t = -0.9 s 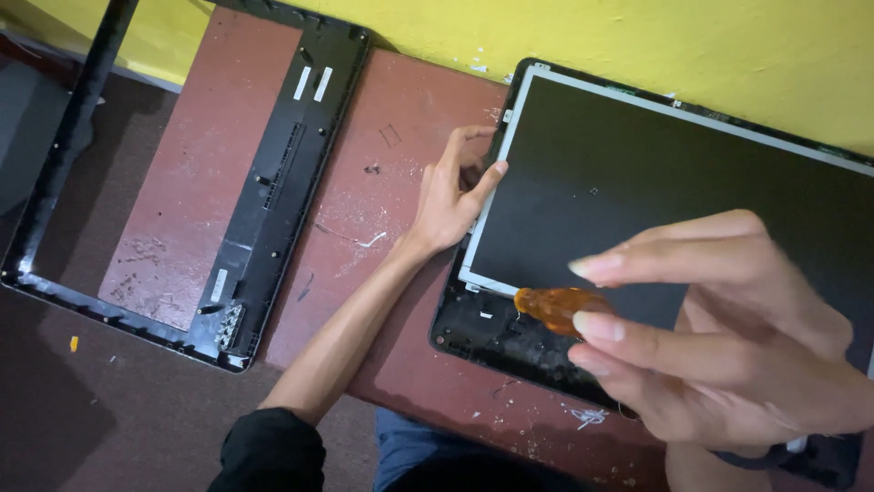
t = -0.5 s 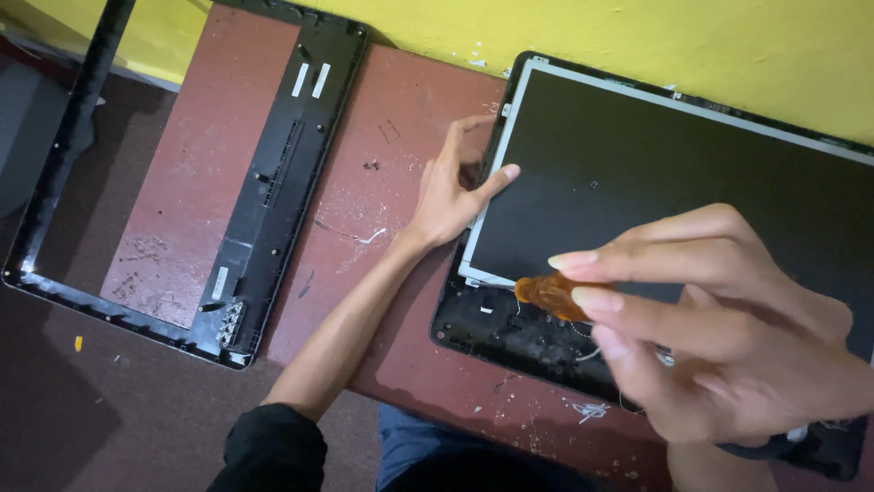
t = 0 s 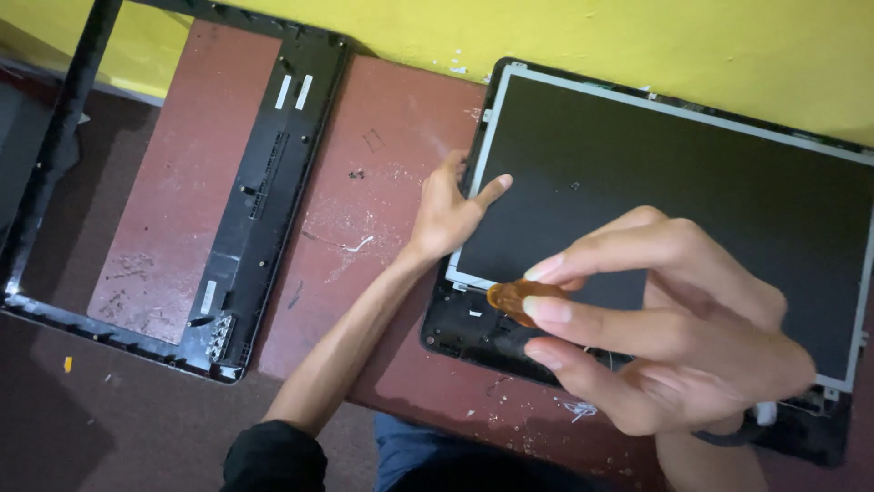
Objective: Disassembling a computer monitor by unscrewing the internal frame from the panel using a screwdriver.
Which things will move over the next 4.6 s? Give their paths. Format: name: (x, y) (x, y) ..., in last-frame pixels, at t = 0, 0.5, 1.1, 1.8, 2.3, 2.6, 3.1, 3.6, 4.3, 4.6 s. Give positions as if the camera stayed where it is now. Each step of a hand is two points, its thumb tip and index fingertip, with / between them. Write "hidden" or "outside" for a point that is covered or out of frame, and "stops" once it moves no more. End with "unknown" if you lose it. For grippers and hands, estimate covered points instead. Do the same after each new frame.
amber-handled screwdriver: (518, 298) (519, 308) (509, 317) (525, 321) (518, 314) stops
right hand: (534, 337)/(548, 311) (540, 320)/(553, 295) (540, 315)/(540, 305) (558, 353)/(559, 339) (542, 337)/(557, 319) (562, 326)/(556, 318) (546, 348)/(541, 324) (539, 354)/(550, 319) (558, 324)/(553, 314) (539, 327)/(550, 312)

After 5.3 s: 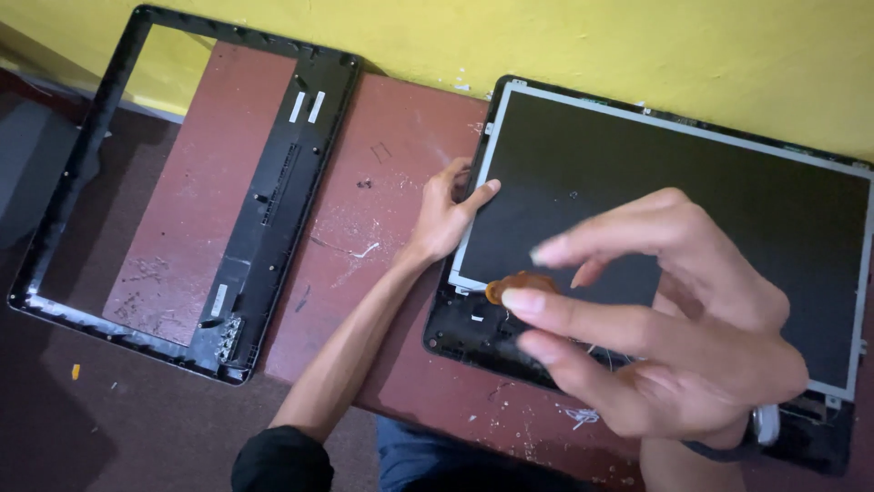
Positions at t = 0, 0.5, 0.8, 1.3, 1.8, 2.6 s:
left hand: (496, 182)/(491, 172) (497, 180)/(493, 171) (497, 181)/(490, 173) (497, 180)/(493, 173) (457, 208)/(450, 204) (456, 293)/(452, 281)
right hand: (541, 303)/(519, 296) (516, 321)/(518, 302) (543, 319)/(508, 298) (525, 322)/(511, 304) (517, 315)/(520, 282) (526, 299)/(510, 273)

